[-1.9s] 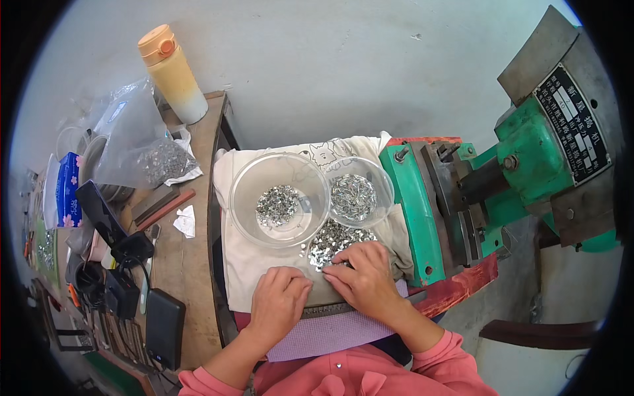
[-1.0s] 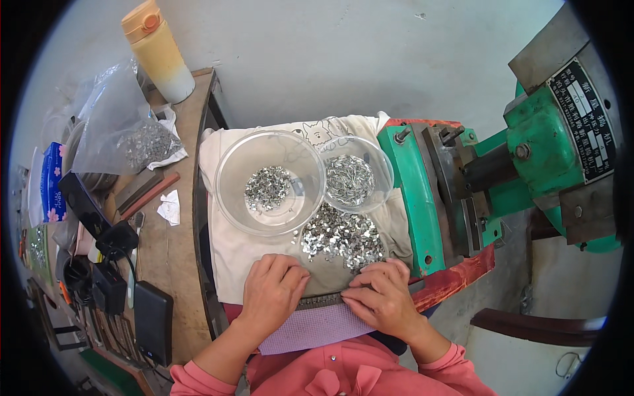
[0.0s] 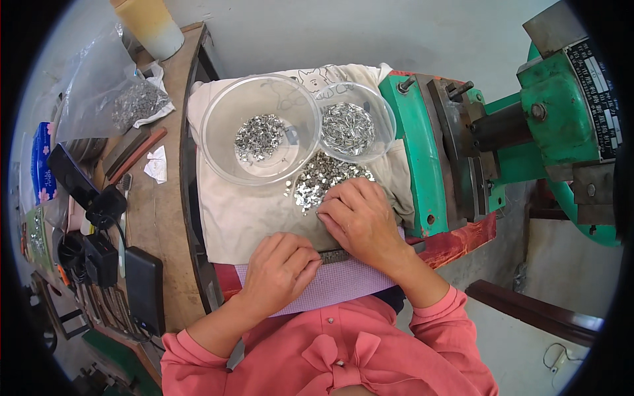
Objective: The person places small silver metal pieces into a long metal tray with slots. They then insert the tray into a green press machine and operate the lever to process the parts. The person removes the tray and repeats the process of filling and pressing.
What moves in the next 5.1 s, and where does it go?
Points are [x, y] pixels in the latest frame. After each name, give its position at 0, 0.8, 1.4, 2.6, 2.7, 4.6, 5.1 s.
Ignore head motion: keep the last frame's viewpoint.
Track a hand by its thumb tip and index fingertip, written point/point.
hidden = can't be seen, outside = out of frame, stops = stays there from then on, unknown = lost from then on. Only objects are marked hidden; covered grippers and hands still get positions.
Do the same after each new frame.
left hand: [313, 263]/[312, 258] [324, 275]/[321, 256] [308, 276]/[307, 258] [316, 263]/[317, 260] [316, 263]/[316, 259] [298, 270]/[300, 258] [303, 266]/[302, 258]
right hand: [324, 219]/[324, 210] [338, 233]/[336, 225] [350, 262]/[352, 254] [341, 239]/[345, 234] [344, 244]/[348, 239] [351, 261]/[351, 255] [342, 265]/[340, 259]

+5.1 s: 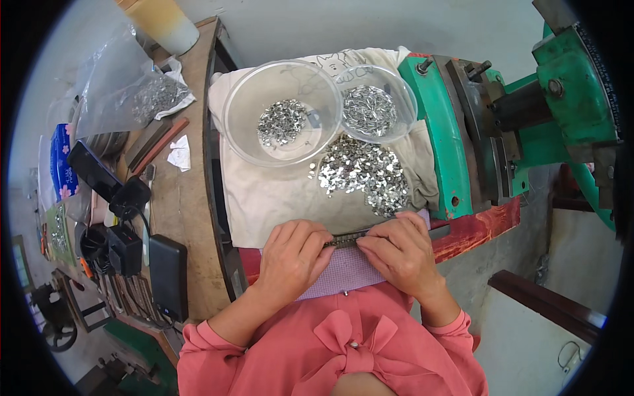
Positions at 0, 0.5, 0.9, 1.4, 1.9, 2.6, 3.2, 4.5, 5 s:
long slotted metal tray: [343, 241] [330, 242] [320, 245] [317, 244] [315, 241] [328, 243] [315, 245] [328, 246] [337, 245]
left hand: [327, 250]/[327, 241] [317, 254]/[319, 242] [303, 257]/[304, 245] [304, 256]/[303, 243] [307, 254]/[309, 246] [310, 255]/[306, 246] [310, 257]/[306, 243] [314, 258]/[308, 243] [305, 259]/[304, 244]
right hand: [367, 248]/[364, 242] [354, 255]/[344, 241] [347, 257]/[337, 243] [339, 258]/[330, 243] [328, 255]/[324, 245] [338, 220]/[340, 214] [325, 250]/[326, 246] [350, 256]/[349, 240] [367, 251]/[371, 234]

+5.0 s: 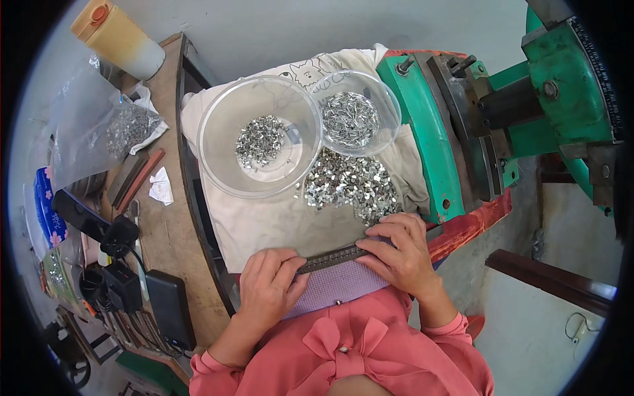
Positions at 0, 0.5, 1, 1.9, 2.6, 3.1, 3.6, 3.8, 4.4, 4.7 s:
long slotted metal tray: [331, 258] [325, 244] [328, 242] [328, 242] [325, 242] [324, 244] [328, 242] stops
left hand: [300, 275]/[298, 262] [294, 261]/[291, 244] [295, 261]/[291, 244] [297, 261]/[292, 243] stops
right hand: [361, 260]/[363, 244] [357, 247]/[360, 233] [357, 244]/[363, 229] [358, 247]/[364, 230] [362, 241]/[365, 235] [349, 223]/[350, 216] [353, 219]/[352, 213] [363, 225]/[364, 219] [362, 249]/[362, 243] [352, 257]/[355, 251]

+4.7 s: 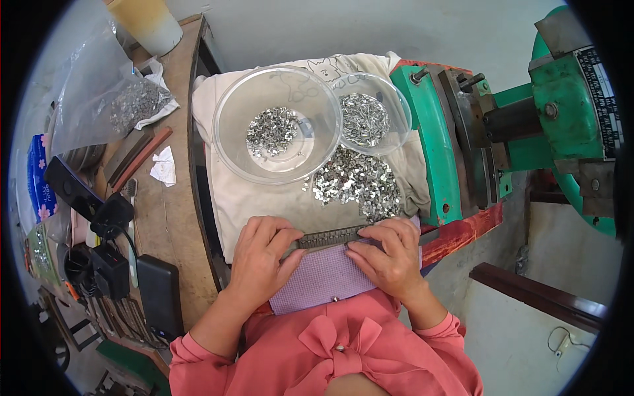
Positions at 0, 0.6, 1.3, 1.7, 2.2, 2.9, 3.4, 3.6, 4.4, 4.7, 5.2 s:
long slotted metal tray: [330, 237] [330, 237] [328, 237] [327, 237] [333, 239] [333, 241] [332, 247] stops
left hand: [298, 254]/[297, 235] [298, 254]/[297, 236] [298, 254]/[297, 235] [299, 255]/[298, 236] [298, 256]/[300, 240] [297, 256]/[298, 243] [297, 260]/[298, 250] stops
right hand: [351, 255]/[356, 248] [355, 255]/[356, 248] [359, 240]/[362, 235] [359, 240]/[359, 233] [362, 246]/[366, 230] [359, 248]/[365, 236] [358, 253]/[365, 241] [358, 254]/[364, 240] [357, 256]/[363, 244] [357, 254]/[362, 240] [361, 247]/[362, 237]

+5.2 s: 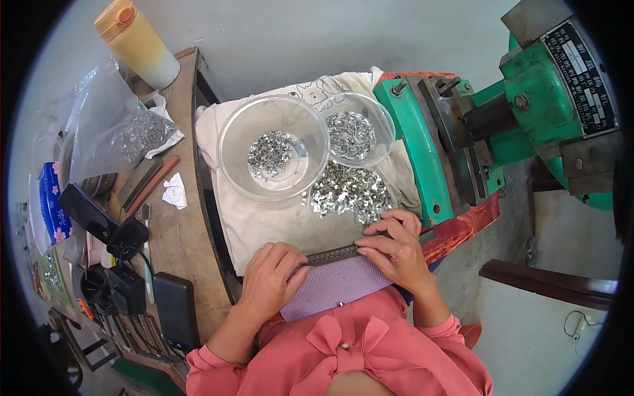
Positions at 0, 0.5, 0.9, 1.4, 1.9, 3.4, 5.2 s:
left hand: [303, 270]/[300, 262] [302, 265]/[299, 261] [304, 265]/[303, 254] [299, 265]/[298, 254] [301, 265]/[300, 253] [299, 266]/[299, 259] [299, 394]/outside
right hand: [361, 253]/[361, 244] [331, 261]/[333, 257] [362, 238]/[364, 231] outside [416, 368]/[396, 381] [372, 246]/[368, 238] [314, 123]/[315, 121]

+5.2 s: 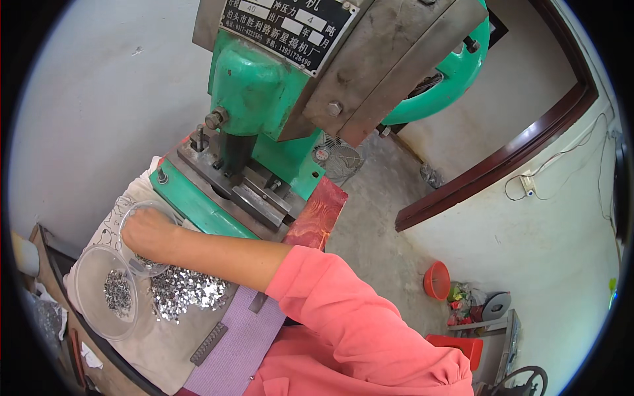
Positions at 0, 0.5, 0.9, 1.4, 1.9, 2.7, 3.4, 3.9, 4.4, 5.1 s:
small silver metal piece: hidden hidden hidden hidden hidden [141, 223] [141, 222] [131, 214] hidden hidden
right hand: [138, 240]/[138, 238] [134, 240]/[135, 238] [138, 242]/[136, 238] [137, 254]/[136, 250] [126, 252]/[127, 250] [142, 221]/[144, 224] [141, 224]/[137, 224] [128, 207]/[130, 215] [142, 216]/[145, 220] [204, 329]/[200, 325]

